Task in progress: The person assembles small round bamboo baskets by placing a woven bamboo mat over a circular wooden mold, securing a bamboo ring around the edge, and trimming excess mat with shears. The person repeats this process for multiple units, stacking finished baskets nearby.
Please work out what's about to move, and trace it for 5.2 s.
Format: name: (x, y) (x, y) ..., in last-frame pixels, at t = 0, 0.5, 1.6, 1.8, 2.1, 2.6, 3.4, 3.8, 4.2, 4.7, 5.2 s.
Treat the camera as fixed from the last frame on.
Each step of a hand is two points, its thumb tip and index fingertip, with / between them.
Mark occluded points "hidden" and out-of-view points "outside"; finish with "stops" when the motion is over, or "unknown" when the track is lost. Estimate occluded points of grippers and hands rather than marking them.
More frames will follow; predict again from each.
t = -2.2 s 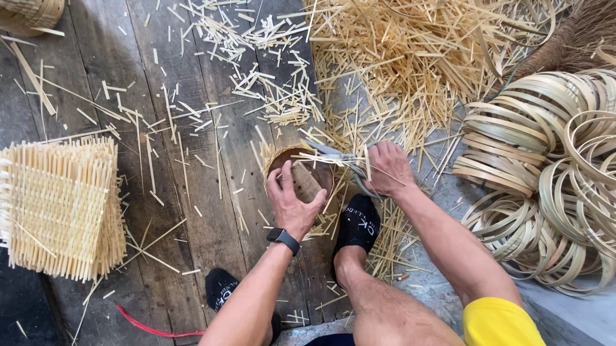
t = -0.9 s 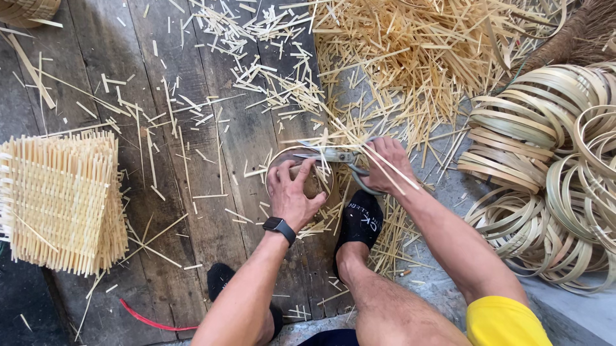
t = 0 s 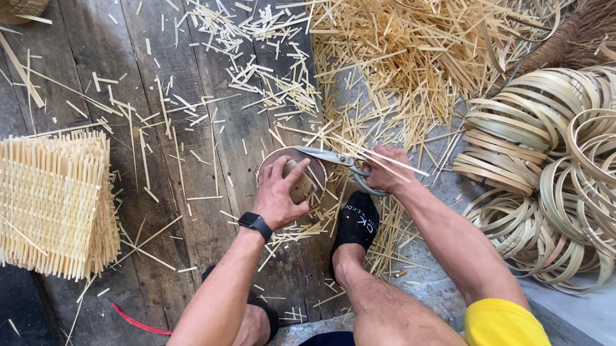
large metal shears: (348, 161) (392, 137) stops
round wooden mold with block handle: (295, 180) (297, 186) (314, 182) (311, 182) (309, 176) (305, 175) (309, 183) (343, 190) (327, 197) (284, 190) (278, 182)
small round bamboo basket: (293, 179) (297, 183) (312, 181) (309, 182) (309, 181) (304, 178) (293, 162) (272, 199) outside hidden hidden
left hand: (304, 205)/(307, 159) (289, 158)/(286, 152) (286, 181)/(280, 177) (284, 181)/(277, 174) (275, 178)/(277, 172) (290, 190)/(291, 188) (270, 156)/(284, 159) (243, 199)/(244, 204) (263, 167)/(270, 170) (205, 186)/(188, 173) (84, 209)/(59, 203)
right hand: (372, 171)/(376, 169) (379, 173)/(397, 153) (339, 178)/(340, 175) (339, 177)/(341, 173) (340, 183)/(337, 180) (329, 188)/(328, 191) (307, 197)/(323, 180) (352, 199)/(351, 184) (340, 204)/(337, 185) (310, 192)/(306, 195) (307, 194)/(302, 197)

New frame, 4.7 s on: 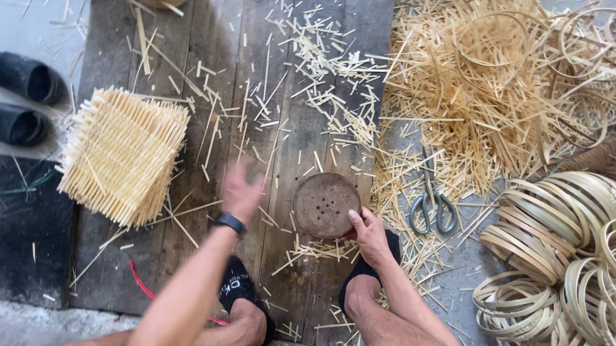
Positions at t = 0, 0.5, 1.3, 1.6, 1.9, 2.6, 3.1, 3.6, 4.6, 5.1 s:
woven bamboo mat: hidden (128, 142) (323, 197) (319, 194) (319, 191) (321, 188) (322, 186) (315, 187) (338, 185) (338, 185)
thin bamboo ring: hidden hidden hidden hidden hidden hidden hidden hidden (402, 270) (388, 321)
left hand: (260, 178)/(250, 161) (154, 162)/(136, 150) (298, 203)/(278, 177) (288, 193)/(283, 186) (291, 190)/(284, 182) (297, 190)/(289, 184) (294, 186)/(287, 182) (295, 187)/(275, 174) (366, 208)/(375, 211) (392, 342)/outside
right hand: (351, 213)/(345, 216) (347, 216)/(339, 216) (352, 205)/(353, 198) (354, 202)/(356, 196) (355, 200)/(358, 193) (355, 207)/(367, 197) (355, 215)/(356, 206) (544, 250)/(553, 251) (429, 303)/(450, 277) (407, 278)/(405, 277)

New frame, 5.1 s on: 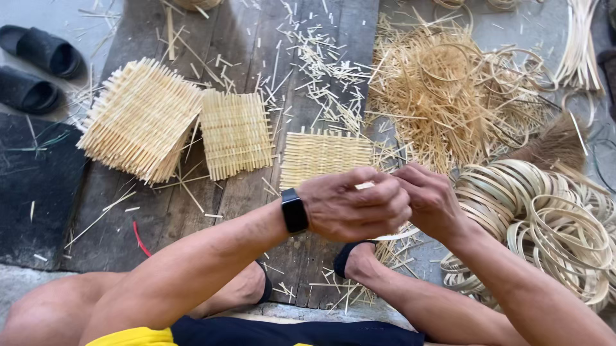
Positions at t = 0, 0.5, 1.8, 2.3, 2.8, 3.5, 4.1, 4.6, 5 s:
thin bamboo ring: (383, 211) (367, 226) (337, 180) (325, 167) (314, 168) (315, 171) (314, 171) (325, 166) (322, 159)
left hand: (390, 216)/(406, 208) (365, 147)/(360, 183) (312, 137)/(312, 147) (290, 138)/(292, 145) (286, 164)/(285, 159) (287, 166)/(283, 160) (289, 167)/(285, 162) (320, 137)/(320, 135) (319, 135)/(316, 136)
right hand: (391, 190)/(390, 185) (367, 197)/(362, 186) (377, 148)/(370, 169) (359, 159)/(359, 158) (342, 165)/(345, 161) (345, 166)/(347, 163) (343, 168)/(346, 164) (302, 179)/(310, 150) (321, 146)/(322, 133)

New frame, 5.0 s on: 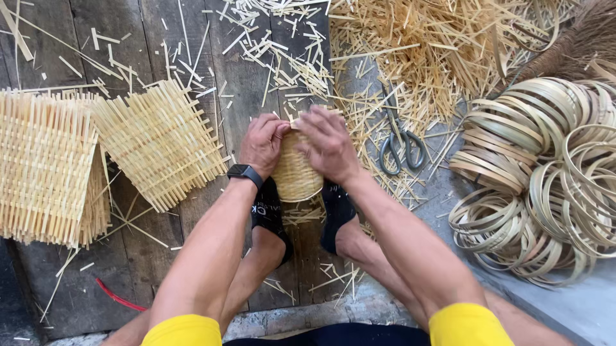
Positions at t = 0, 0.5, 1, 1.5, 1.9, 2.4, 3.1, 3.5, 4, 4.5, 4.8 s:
large metal shears: (397, 134) (397, 134) (397, 134) (397, 134) (397, 134) (397, 134) (400, 141) (398, 154) (375, 191) (386, 185) (359, 176)
woven bamboo mat: (296, 163) (295, 158) (300, 165) (304, 170) (294, 169) (303, 179) (315, 174) (322, 162) (319, 164) (317, 164) (314, 164)
thin bamboo ring: (296, 162) (294, 161) (298, 166) (302, 170) (294, 170) (302, 175) (306, 171) (312, 164) (311, 163) stops
left hand: (287, 127)/(285, 126) (282, 122)/(279, 127) (288, 123)/(284, 132) (276, 122)/(254, 113) (257, 148)/(258, 158) (267, 147)/(251, 145) (300, 211)/(302, 202) (330, 177)/(297, 140) (318, 191)/(311, 138) (320, 186)/(297, 139) (316, 188)/(296, 140)
right hand: (290, 149)/(289, 129) (295, 125)/(295, 122) (302, 119)/(311, 138) (274, 125)/(283, 133) (257, 142)/(280, 137) (274, 130)/(291, 135) (399, 168)/(417, 155) (390, 172)/(389, 168) (356, 191)/(359, 191) (371, 193)/(383, 199) (350, 189)/(355, 203)

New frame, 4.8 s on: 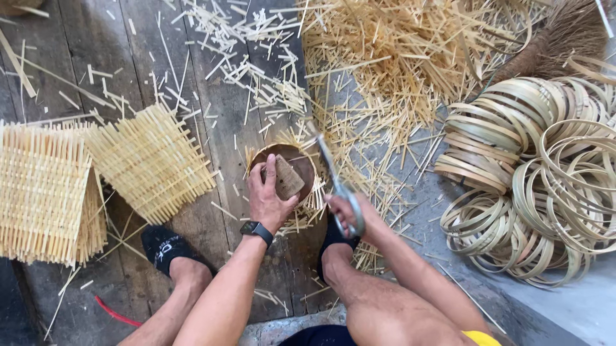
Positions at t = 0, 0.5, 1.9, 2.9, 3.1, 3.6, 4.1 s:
large metal shears: (337, 185) (344, 176) (350, 167) (339, 166) (350, 167) (349, 166) (340, 163)
round wooden mold with block handle: (285, 175) (297, 178) (299, 182) (300, 182) (293, 182) stops
woven bamboo mat: (285, 176) (296, 178) stops
thin bamboo ring: (283, 175) (295, 178) stops
left hand: (296, 198)/(270, 154) (320, 195)/(286, 157) (290, 201)/(312, 165) (299, 209)/(298, 158) (305, 204)/(278, 154) (294, 202)/(292, 159) (313, 204)/(309, 168)
right hand: (328, 198)/(335, 211) (357, 190)/(371, 181) (362, 168)/(370, 164) (354, 176)/(370, 164) (361, 168)/(368, 167) (357, 168)/(366, 163) (350, 175)/(369, 161)

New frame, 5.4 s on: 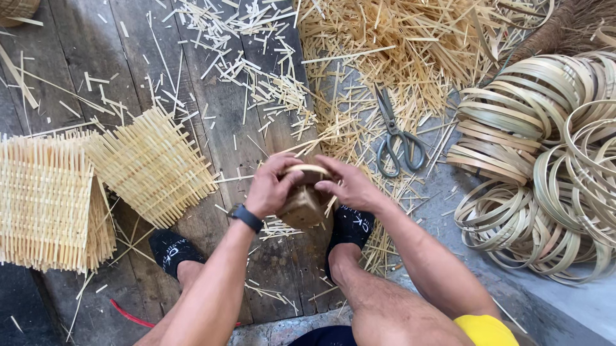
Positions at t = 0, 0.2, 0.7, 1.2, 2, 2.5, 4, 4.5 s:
woven bamboo mat: (307, 172) (304, 187) (298, 192) (301, 190) (299, 191) (300, 194) (291, 187) (296, 190)
thin bamboo ring: (307, 170) (304, 188) (298, 194) (301, 192) (299, 193) (300, 197) (291, 187) (296, 190)
left hand: (298, 175)/(298, 163) (302, 197)/(300, 175) (292, 205)/(288, 177) (293, 199)/(293, 181) (293, 202)/(292, 183) (295, 200)/(282, 177) (274, 167)/(261, 159) (287, 173)/(271, 159)
right hand: (320, 188)/(317, 161) (312, 197)/(302, 167) (318, 196)/(310, 180) (310, 198)/(298, 174) (311, 201)/(296, 171) (314, 194)/(305, 184) (292, 193)/(299, 160) (291, 193)/(305, 151)

